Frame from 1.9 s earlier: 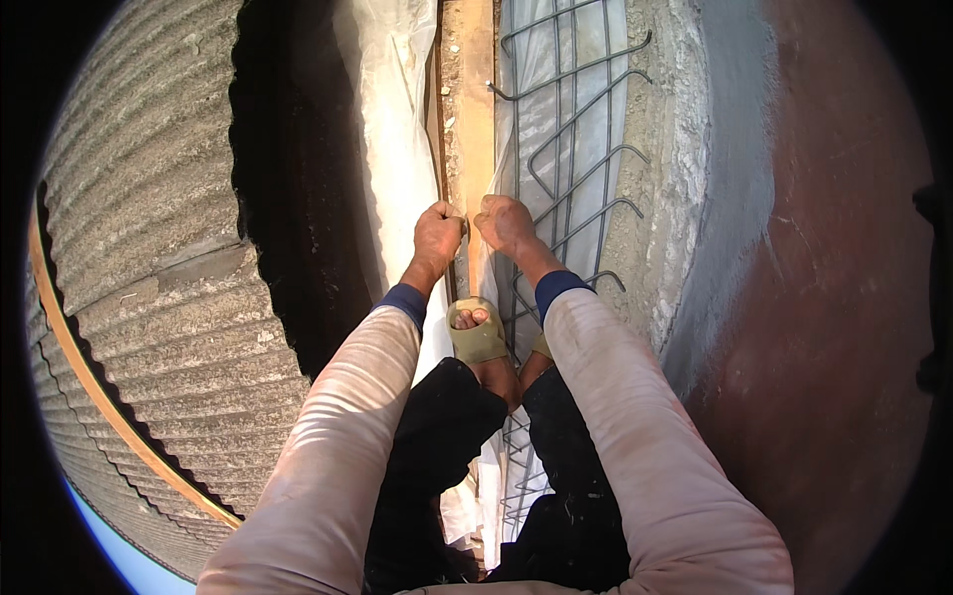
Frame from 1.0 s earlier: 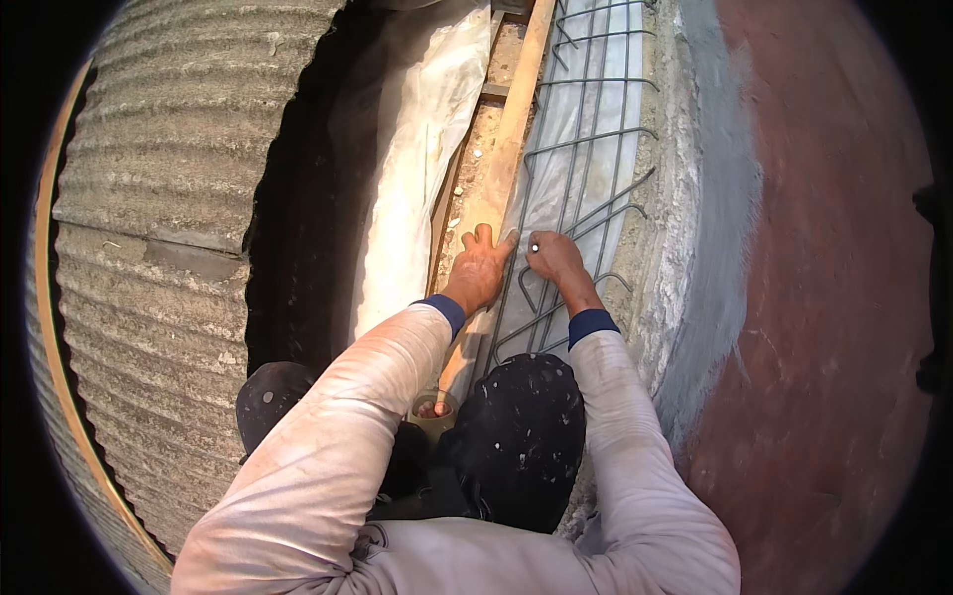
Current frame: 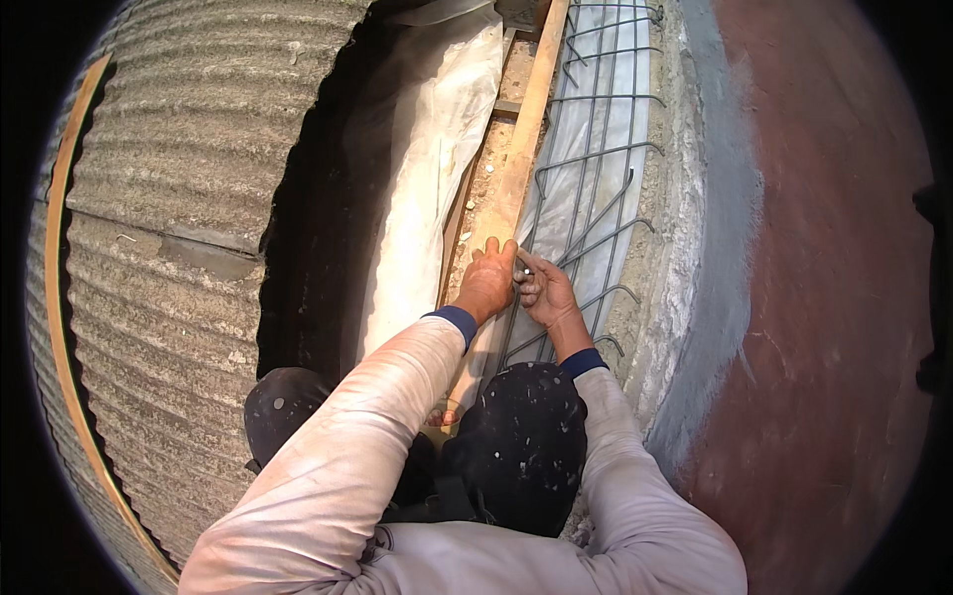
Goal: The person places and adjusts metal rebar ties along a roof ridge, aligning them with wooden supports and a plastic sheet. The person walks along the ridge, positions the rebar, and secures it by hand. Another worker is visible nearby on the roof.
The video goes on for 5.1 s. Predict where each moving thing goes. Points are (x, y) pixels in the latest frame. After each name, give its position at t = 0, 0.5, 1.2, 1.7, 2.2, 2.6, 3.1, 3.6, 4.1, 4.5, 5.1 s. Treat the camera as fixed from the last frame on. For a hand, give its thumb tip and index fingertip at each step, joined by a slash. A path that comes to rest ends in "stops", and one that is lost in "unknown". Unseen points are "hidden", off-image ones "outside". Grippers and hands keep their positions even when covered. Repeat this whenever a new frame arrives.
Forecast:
translucent plastic sheet liner: (578, 208) (576, 202) (573, 213) (565, 226) (576, 215) (581, 205) (581, 205) (581, 205) (581, 205) (581, 205) (596, 168)
bent rebar tie: (596, 153) (596, 153) (596, 153) (596, 153) (596, 153) (596, 153) (596, 153) (597, 157) (602, 131) (615, 150) (619, 145)
left hand: (501, 285)/(505, 256) (498, 267)/(494, 262) (508, 263)/(497, 255) (480, 278)/(469, 285) (501, 213)/(494, 195) (525, 139)/(507, 136) (525, 141)/(511, 151) stops
right hand: (537, 252)/(518, 251) (518, 226)/(517, 230) (518, 197)/(522, 193) (538, 197)/(541, 182) (566, 255)/(597, 196) (565, 266)/(595, 201) (564, 271)/(594, 206) (537, 182)/(546, 197) (573, 159)/(581, 168) (571, 173)/(585, 183) (535, 177)/(537, 176)

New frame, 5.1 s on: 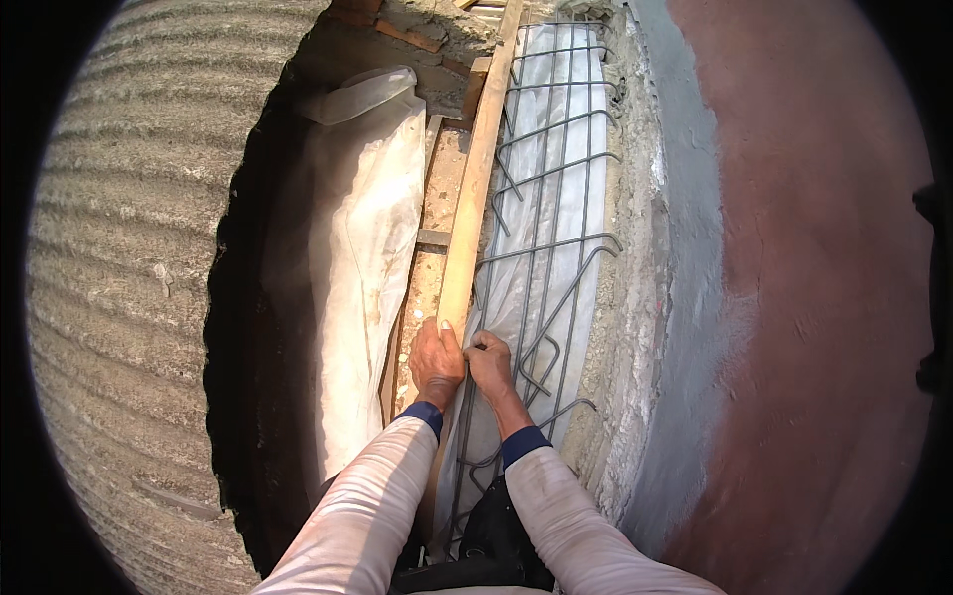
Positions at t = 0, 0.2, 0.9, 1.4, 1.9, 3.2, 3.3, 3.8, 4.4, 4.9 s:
translucent plastic sheet liner: (536, 305) (539, 302) (533, 306) (538, 305) (544, 299) (548, 311) (546, 307) (542, 290) (543, 271) (553, 268)
bent rebar tie: (545, 247) (545, 247) (545, 247) (545, 247) (545, 247) (545, 247) (545, 247) (545, 279) (543, 266) (543, 266)
left hand: (445, 325)/(439, 325) (446, 324)/(438, 323) (457, 334)/(436, 318) (457, 335)/(439, 319) (468, 336)/(437, 318) (466, 346)/(433, 304) (466, 345)/(434, 303) (468, 341)/(466, 309) (463, 340)/(456, 314) (460, 343)/(458, 318)
right hand: (467, 348)/(468, 347) (471, 341)/(471, 345) (476, 324)/(478, 328) (478, 311)/(481, 319) (476, 302)/(487, 315) (480, 280)/(486, 284) (479, 296)/(483, 306) (517, 353)/(533, 355) (482, 285)/(479, 289) (487, 252)/(488, 246)

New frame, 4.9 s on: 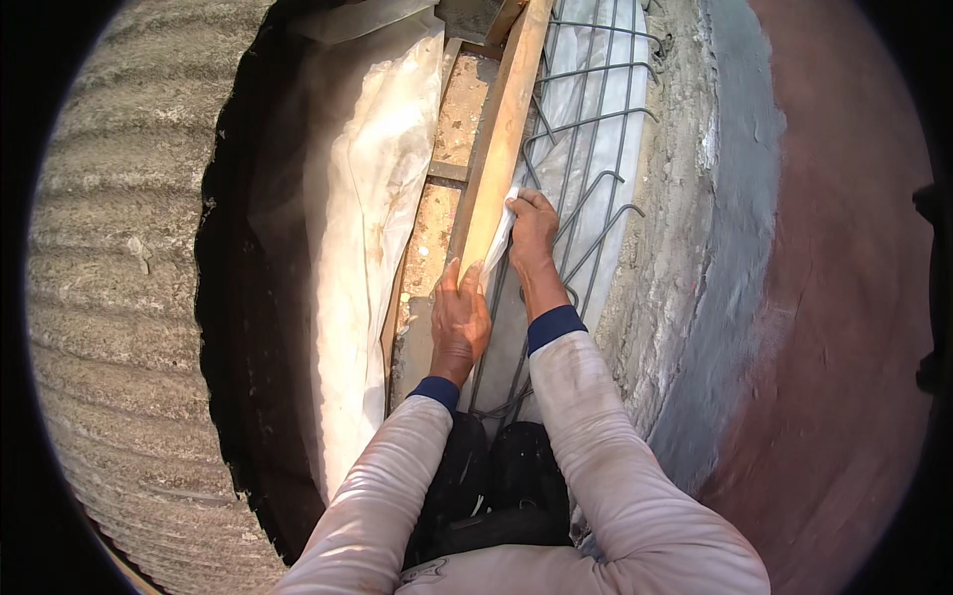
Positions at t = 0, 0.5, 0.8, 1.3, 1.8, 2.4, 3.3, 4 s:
translucent plastic sheet liner: (573, 216) (584, 206) (571, 208) (559, 238) (509, 345) (562, 249) (555, 251) (581, 195)
left hand: (477, 292)/(476, 265) (475, 292)/(475, 265) (483, 295)/(477, 266) (472, 279)/(461, 269) (452, 340)/(441, 332) (427, 293)/(418, 290) (505, 186)/(508, 156) (511, 169)/(489, 113)
right hand: (510, 195)/(511, 188) (516, 152)/(513, 155) (515, 152)/(516, 152) (465, 229)/(484, 211) (463, 218)/(477, 209) (462, 230)/(481, 202) (475, 299)/(461, 323) (537, 125)/(538, 144)

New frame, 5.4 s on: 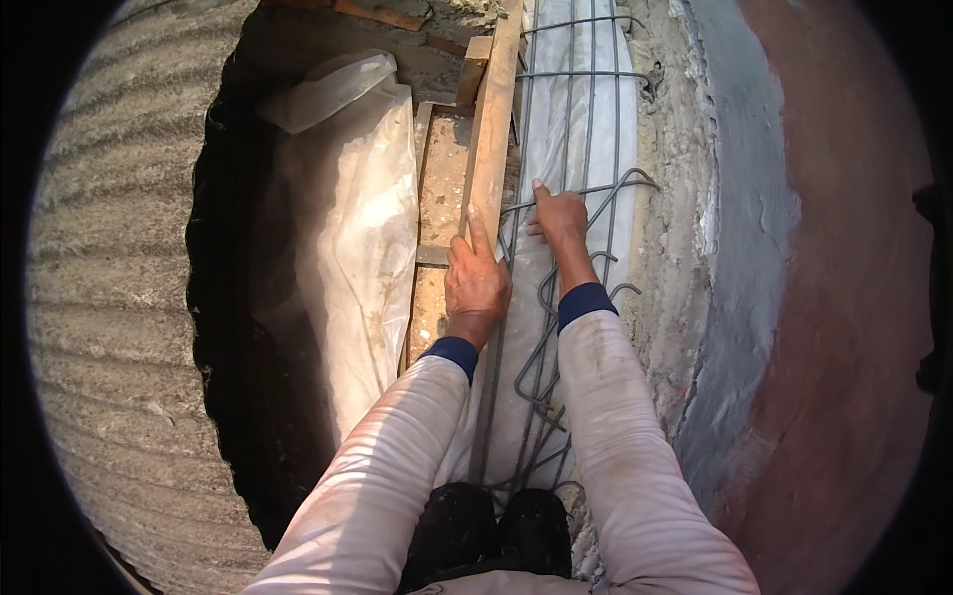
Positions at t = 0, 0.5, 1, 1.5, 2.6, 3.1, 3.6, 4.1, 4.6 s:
translucent plastic sheet liner: (543, 305) (543, 305) (543, 305) (544, 291) (530, 260) (534, 242) (536, 238) (534, 250) (528, 259)
bent rebar tie: (575, 193) (570, 162) (597, 200) stops
bent rebar tie: (581, 73) (581, 73) (581, 73) (581, 73) (581, 73) (581, 73) (579, 77) (582, 122) (576, 129)
left hand: (498, 263)/(465, 206) (499, 265)/(468, 208) (500, 261)/(482, 205) (499, 258)/(484, 209) (504, 246)/(479, 241) (496, 246)/(483, 245) (493, 244)/(483, 247) (480, 242)/(470, 243) (491, 243)/(471, 240)
right hand: (536, 194)/(538, 220) (545, 212)/(551, 223) (528, 190)/(541, 192) (528, 181)/(530, 191) (535, 109)/(546, 104) (511, 107)/(522, 103) (529, 115)/(532, 116) (562, 175)/(565, 178) (490, 112)/(496, 113)

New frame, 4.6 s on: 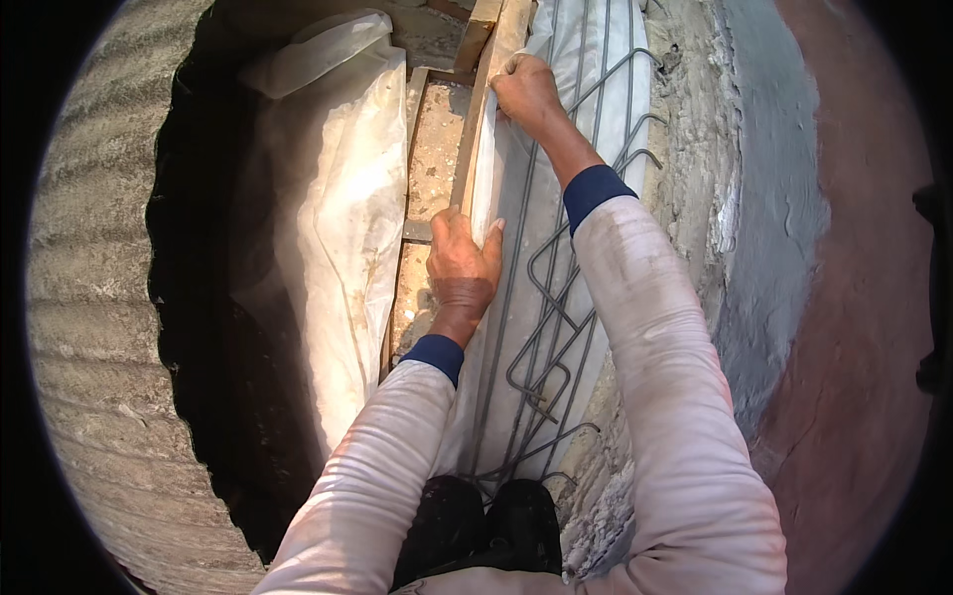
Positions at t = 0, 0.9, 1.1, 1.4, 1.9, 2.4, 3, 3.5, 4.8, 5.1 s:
translucent plastic sheet liner: (539, 245) (520, 251) (537, 271) (550, 269) (539, 283) (543, 291) (532, 308) (528, 304) (539, 298) (545, 304)
left hand: (488, 222)/(465, 217) (436, 193)/(432, 217) (476, 211)/(442, 173) (511, 240)/(466, 164) (486, 226)/(465, 157) (484, 224)/(462, 155) (482, 221)/(457, 154) (489, 215)/(457, 152) (483, 297)/(476, 275) (455, 288)/(445, 278)
right hand: (493, 79)/(500, 81) (467, 240)/(503, 224) (468, 243)/(499, 221) (480, 262)/(487, 233) (457, 321)/(484, 287) (442, 328)/(474, 287) (433, 370)/(471, 327) (487, 331)/(488, 315) (499, 350)/(505, 347) (481, 351)/(484, 337)

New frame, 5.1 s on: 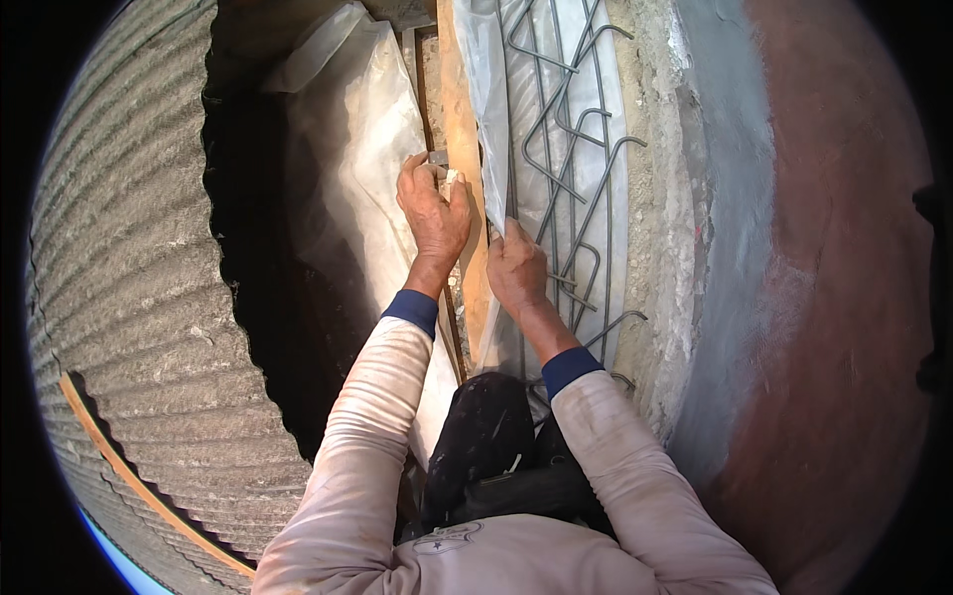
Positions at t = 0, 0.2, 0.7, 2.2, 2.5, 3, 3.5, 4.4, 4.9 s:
translucent plastic sheet liner: (543, 178) (533, 179) (537, 182) (539, 142) (543, 143) (549, 186) (538, 184) stops
left hand: (458, 181)/(445, 175) (469, 192)/(455, 190) (518, 237)/(525, 181) (489, 218)/(461, 155) (486, 216)/(458, 154) (484, 215)/(459, 152) (483, 217)/(454, 151) (493, 214)/(495, 162) (553, 243)/(544, 240)
right hand: (497, 237)/(499, 224) (437, 272)/(436, 254) (603, 242)/(598, 236) (452, 60)/(470, 43) (452, 81)/(476, 59) (617, 271)/(629, 271) (597, 276)/(607, 272) (564, 268)/(580, 263) (566, 264)/(575, 263)

